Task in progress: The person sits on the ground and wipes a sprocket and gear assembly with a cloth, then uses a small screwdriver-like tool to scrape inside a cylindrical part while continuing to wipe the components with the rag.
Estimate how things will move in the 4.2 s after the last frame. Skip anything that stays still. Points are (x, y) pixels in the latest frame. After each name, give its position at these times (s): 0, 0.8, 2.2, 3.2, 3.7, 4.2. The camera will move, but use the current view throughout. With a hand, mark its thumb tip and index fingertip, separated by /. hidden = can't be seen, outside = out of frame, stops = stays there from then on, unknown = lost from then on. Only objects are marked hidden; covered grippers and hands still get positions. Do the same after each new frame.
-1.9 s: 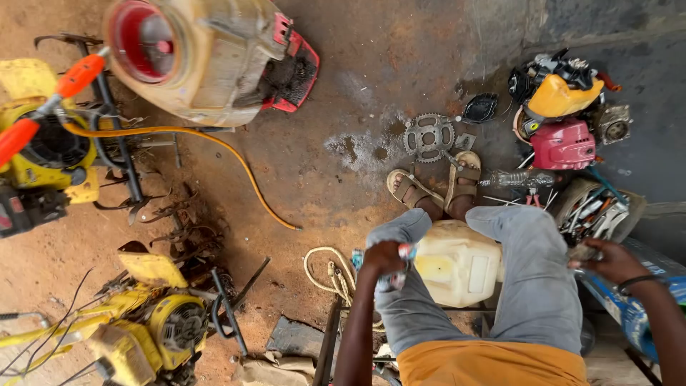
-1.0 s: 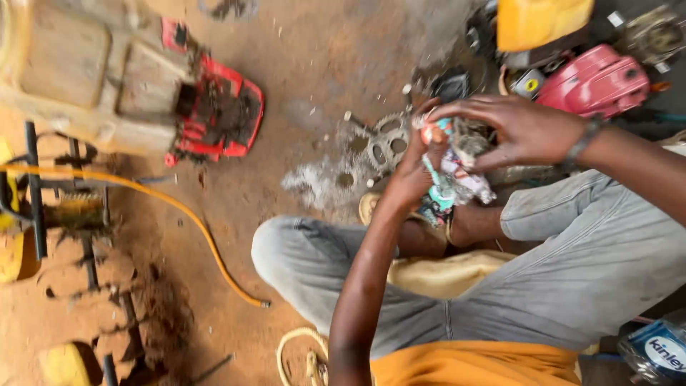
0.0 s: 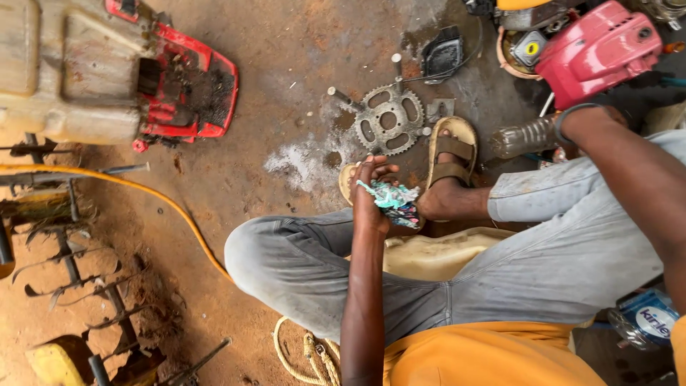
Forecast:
teal patterned rag: (394, 200) (411, 210) (392, 189) (401, 103) (389, 132) (403, 187)
pink and white crumpled rag: (558, 132) (580, 155) hidden hidden hidden hidden
left hand: (372, 157)/(384, 158) (350, 186)/(383, 141) (413, 106)/(380, 98) (425, 151)/(431, 114) (427, 150)/(425, 116) (425, 140)/(425, 109)
right hand: (576, 158)/(585, 143) (422, 242)/(415, 225) (393, 199)/(392, 180) (403, 114)/(403, 91) (392, 139)/(385, 114) (416, 182)/(416, 162)

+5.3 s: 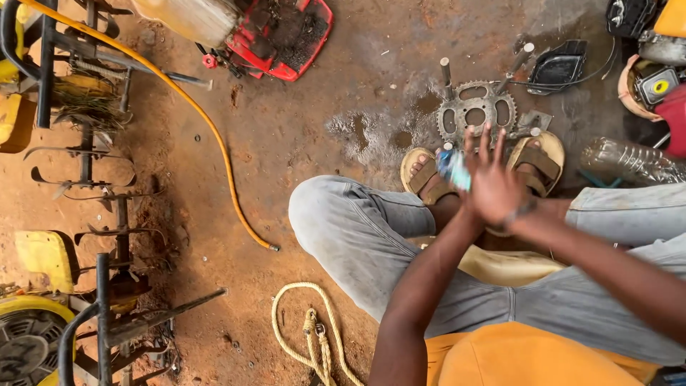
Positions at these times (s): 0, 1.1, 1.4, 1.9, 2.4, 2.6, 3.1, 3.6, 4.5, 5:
teal patterned rag: (454, 168) (480, 188) (494, 120) (451, 179) (376, 152) (400, 154) (404, 139) (410, 146) (426, 141) (465, 151)
left hand: (486, 171)/(491, 147) (490, 169)/(501, 136) (484, 185)/(487, 164) (432, 145)/(445, 121) (382, 160)/(390, 147) (393, 157)/(389, 145) (394, 138)/(398, 123) (418, 148)/(410, 127) (424, 152)/(425, 147) (462, 175)/(455, 146)
right hand: (463, 183)/(477, 148) (464, 197)/(470, 179) (486, 119)/(501, 114) (444, 158)/(452, 145) (409, 176)/(386, 162) (416, 196)/(404, 166) (439, 166)/(416, 146) (422, 143)/(426, 103) (427, 205)/(415, 187) (475, 158)/(449, 144)

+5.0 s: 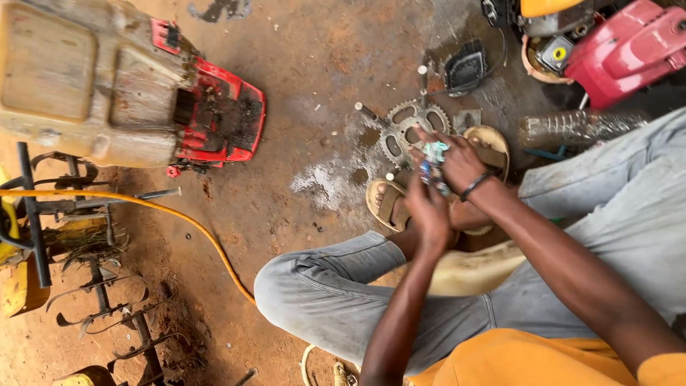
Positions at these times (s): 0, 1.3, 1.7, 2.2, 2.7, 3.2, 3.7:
teal patterned rag: (433, 161) (444, 175) (433, 165) (464, 188) (388, 172) (316, 195) (314, 191)
left hand: (431, 184)/(420, 158) (444, 184)/(443, 178) (444, 174)/(438, 156) (473, 201)/(473, 174) (382, 173)/(373, 159) (303, 189)/(300, 180) (304, 185)/(297, 178)
right hand: (446, 166)/(420, 157) (452, 117)/(436, 105) (464, 118)/(419, 107) (432, 127)/(442, 118) (421, 213)/(419, 208) (416, 197)/(406, 186) (436, 151)/(446, 151)

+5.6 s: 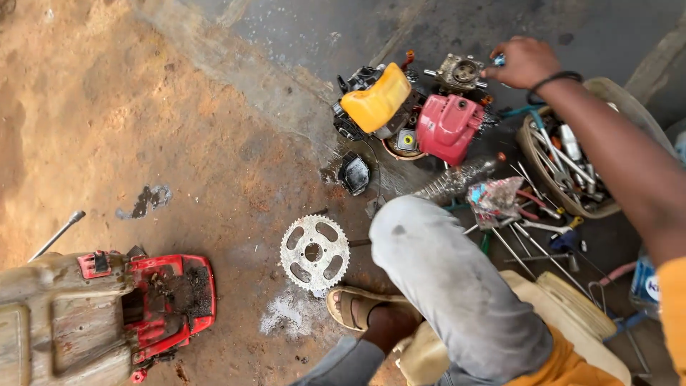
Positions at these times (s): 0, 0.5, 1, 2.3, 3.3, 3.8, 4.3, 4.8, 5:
teal patterned rag: (499, 60) (502, 84) hidden (340, 314) (322, 281) (323, 263) (303, 256) (295, 273) (295, 285)
brass gear assembly: (462, 73) (443, 82) hidden (264, 313) (293, 316) (286, 322) (280, 315) (281, 304) (281, 306)
right hand: (486, 79)/(498, 60) (445, 103)/(466, 75) unknown

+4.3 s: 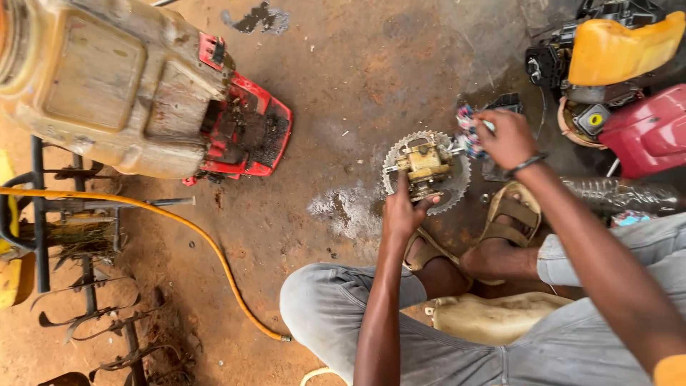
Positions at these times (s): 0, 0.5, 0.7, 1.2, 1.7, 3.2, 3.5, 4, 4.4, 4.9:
teal patterned rag: (472, 131) (466, 139) (443, 152) (458, 153) (436, 158) (470, 122) (459, 155) (470, 166) (441, 160) (458, 149)
brass gear assembly: (424, 166) (428, 158) (424, 160) (430, 162) (433, 176) (442, 182) (444, 187) (448, 199) (455, 197) (451, 185)
left hand: (439, 200)/(407, 167) (445, 190)/(409, 166) (447, 188)/(413, 166) (457, 193)/(416, 168) (459, 194)/(419, 166) (453, 209)/(420, 189) (483, 224)/(424, 177) (487, 241)/(429, 192) (495, 231)/(441, 189) (494, 224)/(437, 176)
right hand: (470, 140)/(467, 134) (457, 146)/(464, 140) (439, 152)/(452, 148) (453, 158)/(457, 148) (449, 162)/(439, 156) (468, 139)/(465, 124) (461, 180)/(456, 168) (471, 195)/(460, 175) (464, 177)/(447, 165) (469, 156)/(454, 153)

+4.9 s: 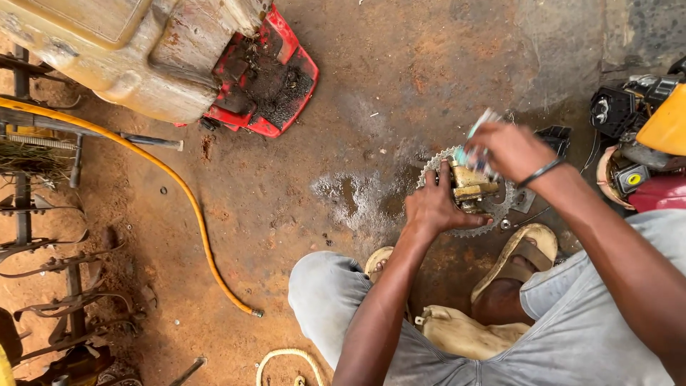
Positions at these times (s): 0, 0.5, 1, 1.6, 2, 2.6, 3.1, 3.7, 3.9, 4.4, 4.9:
teal patterned rag: (477, 145) (477, 162) (423, 158) (430, 159) (421, 156) (382, 159) (377, 169) (424, 173) (423, 175) (417, 171) (405, 187)
brass gear assembly: (472, 183) (468, 187) (465, 193) (459, 177) (454, 177) (451, 179) (444, 181) (439, 188) (439, 188) (445, 186) (438, 180)
left hand: (489, 229)/(441, 163) (488, 230)/(441, 161) (414, 145)/(412, 130) (432, 167)/(425, 165) (400, 161)/(392, 158) (375, 153)/(381, 171) (369, 161)/(378, 173) (421, 184)/(422, 165) (408, 194)/(430, 175) (409, 182)/(413, 172) (406, 198)/(409, 187)
right hand: (485, 155)/(471, 147) (487, 153)/(477, 146) (484, 152)/(435, 125) (460, 149)/(461, 135) (450, 162)/(456, 134) (449, 166)/(454, 138) (442, 165)/(446, 138) (435, 174)/(439, 146) (434, 173)/(439, 147) (440, 169)/(444, 145) (437, 167)/(442, 143)

